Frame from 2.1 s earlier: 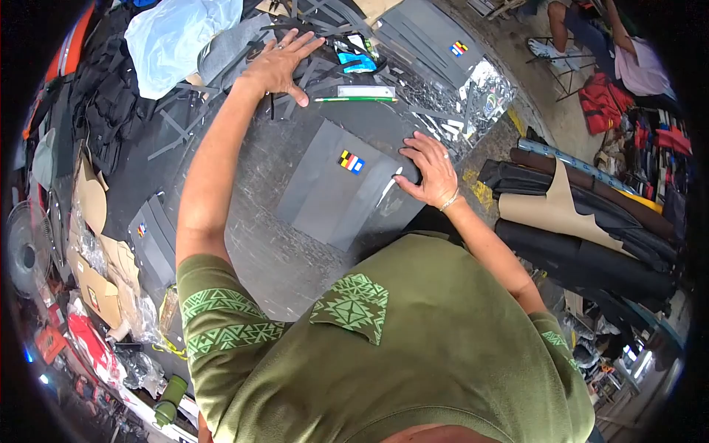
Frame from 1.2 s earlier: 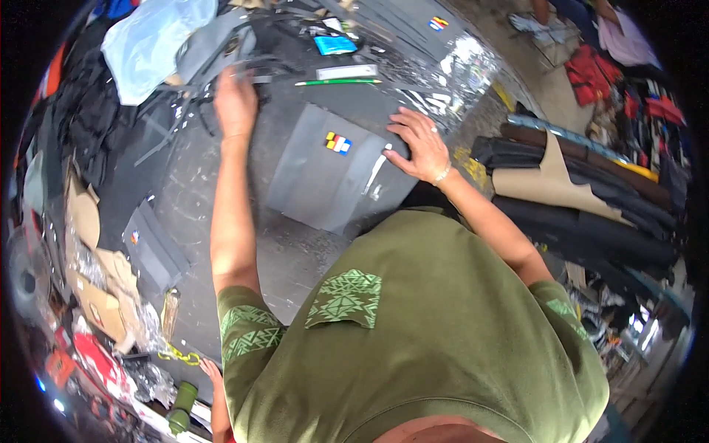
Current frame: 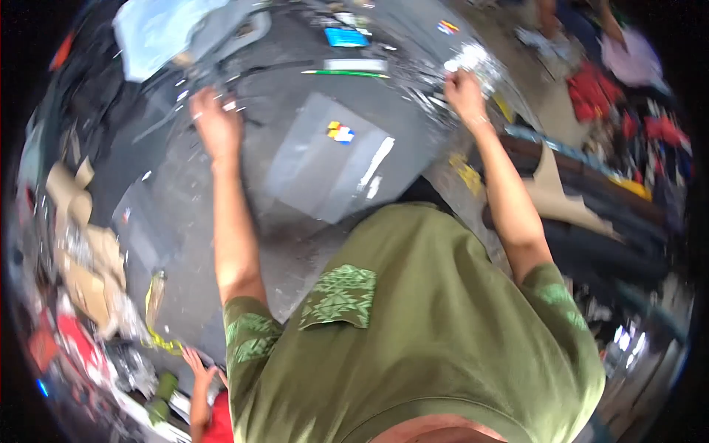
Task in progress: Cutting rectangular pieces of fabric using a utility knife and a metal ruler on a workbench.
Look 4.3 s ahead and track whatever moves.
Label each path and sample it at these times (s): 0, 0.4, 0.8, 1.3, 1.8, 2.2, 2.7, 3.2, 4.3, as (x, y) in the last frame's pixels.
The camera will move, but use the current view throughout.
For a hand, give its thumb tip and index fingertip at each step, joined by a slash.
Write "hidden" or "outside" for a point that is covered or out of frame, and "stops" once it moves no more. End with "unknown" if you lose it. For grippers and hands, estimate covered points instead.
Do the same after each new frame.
large bundle of dark fabric strips: (213, 97) (228, 94) (174, 88) (186, 80) (186, 82) (159, 86) (198, 122) (245, 72) (218, 126)
left hand: (233, 98)/(218, 89) (240, 100)/(229, 81) (171, 92)/(162, 82) (211, 80)/(184, 59) (185, 87)/(173, 72) (158, 96)/(143, 83) (192, 111)/(192, 110) (243, 65)/(241, 60) (202, 108)/(208, 110)
right hand: (451, 81)/(453, 78) (438, 95)/(435, 83) (437, 95)/(436, 85) (430, 75)/(435, 71) outside outside (296, 16)/outside (278, 12)/(288, 5) (266, 83)/(270, 50)

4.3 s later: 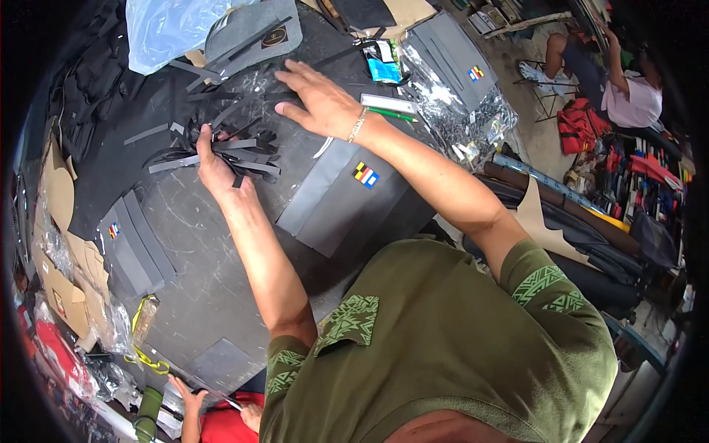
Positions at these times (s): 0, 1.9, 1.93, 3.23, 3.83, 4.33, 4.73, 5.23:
large bundle of dark fabric strips: (224, 150) (197, 172) (199, 176) (344, 305) (405, 400) (406, 420) (386, 425) outside
few long grey fabric strips: (230, 56) (221, 65) (219, 67) (438, 111) (372, 304) (391, 401) (363, 416) outside
left hand: (207, 127)/(212, 129) (182, 165)/(181, 165) (183, 169)/(181, 169) (347, 323)/(326, 316) (406, 424)/(402, 426) (405, 440)/(404, 437) outside/(381, 440) outside
right hand: (284, 108)/(291, 69) (227, 71)/(220, 59) (226, 74)/(219, 63) (442, 68)/(447, 67) (345, 315)/(343, 309) (381, 405)/(375, 404) (355, 420)/(351, 418) outside

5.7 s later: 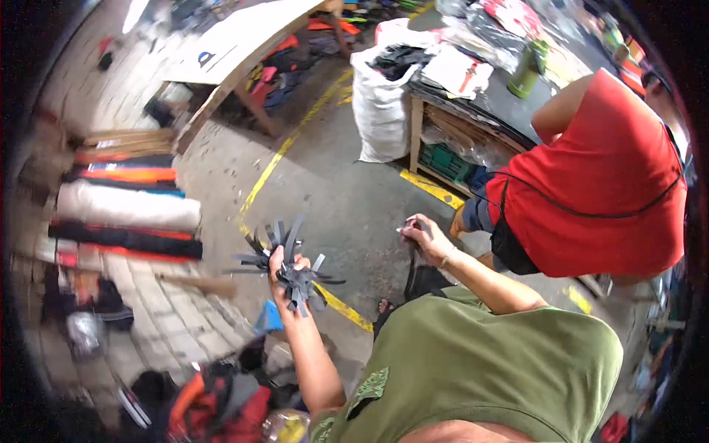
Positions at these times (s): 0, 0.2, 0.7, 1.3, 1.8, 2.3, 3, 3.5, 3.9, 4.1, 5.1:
large bundle of dark fabric strips: (292, 272) (299, 190) (353, 52) (421, 47) (412, 53) (412, 53) hidden hidden hidden hidden hidden
few long grey fabric strips: (415, 240) (415, 216) (422, 109) (449, 98) (444, 69) hidden hidden hidden hidden hidden hidden
white sack with red trim: (401, 33) (401, 33) (401, 33) (401, 33) (419, 45) (410, 38) (410, 38) hidden hidden hidden hidden
left hand: (281, 248)/(283, 248) (294, 161)/(300, 164) (361, 37)/(361, 41) (426, 45)/(420, 40) (419, 48)/(422, 46) (382, 44)/(385, 50) (423, 56)/(418, 60) (428, 216)/(426, 215) (441, 232)/(438, 232) (461, 258)/(454, 254) (623, 273)/(620, 271)
right hand: (407, 231)/(410, 229) (414, 199)/(420, 201) (422, 102)/(426, 105) (441, 98)/(444, 100) (435, 69)/(437, 72) (436, 29)/(436, 39) (435, 136)/(430, 136) (452, 288)/(452, 283) (420, 324)/(410, 323) (393, 359)/(392, 354) (545, 376)/(544, 374)

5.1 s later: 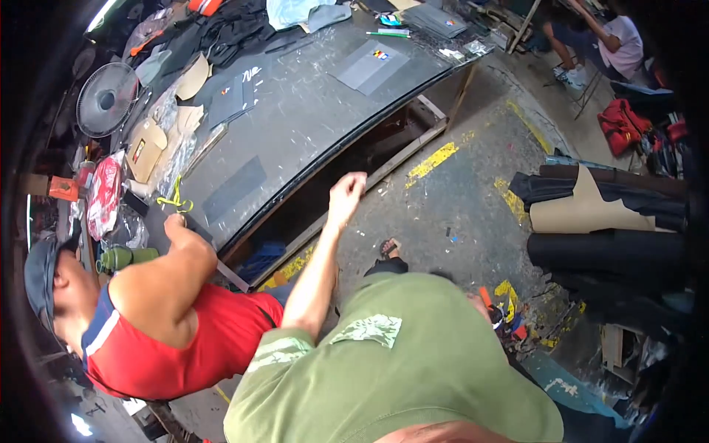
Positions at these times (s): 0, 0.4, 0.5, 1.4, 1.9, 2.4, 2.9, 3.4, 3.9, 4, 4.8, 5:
small bundle of dark fabric strips: hidden hidden hidden (281, 46) (281, 46) (291, 39) (292, 38) (289, 33) (299, 53) (302, 54) (298, 54) (298, 44)
left hand: (365, 181)/(365, 179) (324, 95)/(300, 98) (317, 89)/(284, 94) (288, 59)/(269, 53) (305, 48)/(284, 42) (303, 44)/(296, 42) (303, 46)/(298, 44) (291, 43)/(290, 41) (295, 47)/(289, 48) (301, 46)/(292, 45) (296, 45)/(293, 46) (292, 42)/(289, 43)
right hand: (467, 294)/(465, 294) (489, 230)/(487, 231) (498, 192)/(496, 195) (446, 93)/(446, 79) (444, 91)/(447, 78) (438, 90)/(444, 76) (438, 90)/(444, 76) (439, 89)/(444, 77) (406, 32)/(408, 34) (405, 27)/(406, 27) (391, 37)/(404, 39) (393, 35)/(405, 38)

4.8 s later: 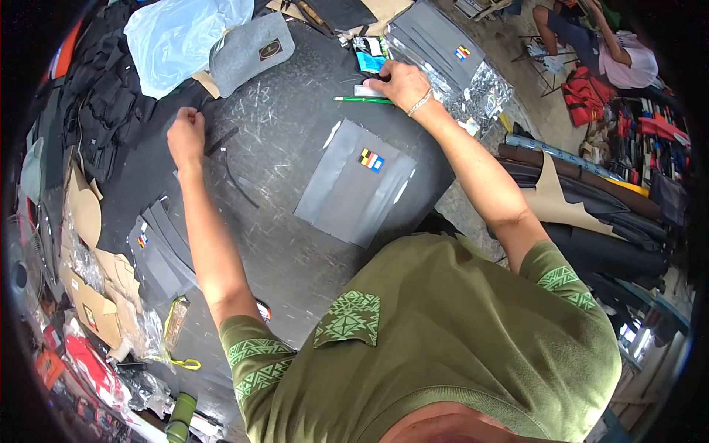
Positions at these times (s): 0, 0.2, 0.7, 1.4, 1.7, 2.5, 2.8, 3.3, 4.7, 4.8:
small bundle of dark fabric strips: (213, 133) (210, 129) (219, 149) (237, 127) (237, 127) (237, 127) (236, 130) (240, 121) stops
left hand: (201, 112)/(196, 112) (196, 125)/(192, 124) (238, 166)/(198, 168) (259, 150)/(223, 143) unknown
right hand: (371, 83)/(388, 78) (371, 76)/(388, 75) (371, 69)/(382, 67) (286, 98)/(293, 81) (359, 64)/(335, 49) (306, 59)/(306, 53) (257, 129)/(247, 113) (401, 72)/(405, 63) (403, 89)/(409, 82) (407, 87)/(412, 78)

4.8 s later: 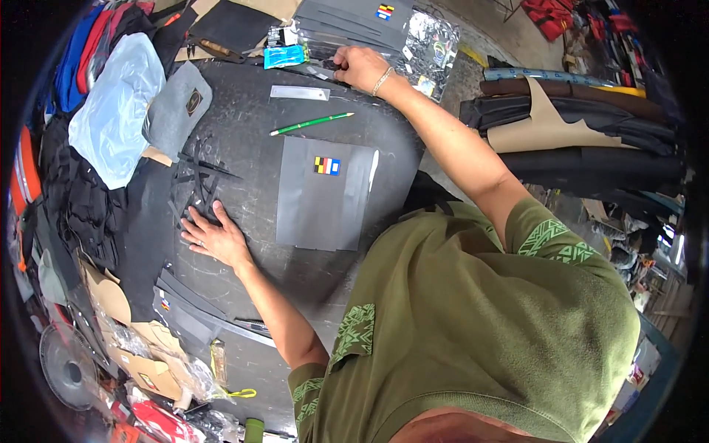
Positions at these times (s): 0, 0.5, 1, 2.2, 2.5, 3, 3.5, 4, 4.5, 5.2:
small bundle of dark fabric strips: (198, 179) (198, 179) (198, 179) (202, 193) (204, 200) (199, 179) (153, 218) (279, 376) (436, 400) (422, 419)
right hand: (341, 74)/(343, 62) (335, 73)/(331, 66) (345, 59)/(347, 54) (218, 171)/(205, 156) (220, 159)/(215, 135) (206, 164)/(199, 156) (254, 151)/(248, 147) (292, 179)/(287, 180) (398, 306)/(395, 304) (384, 360)/(381, 353)

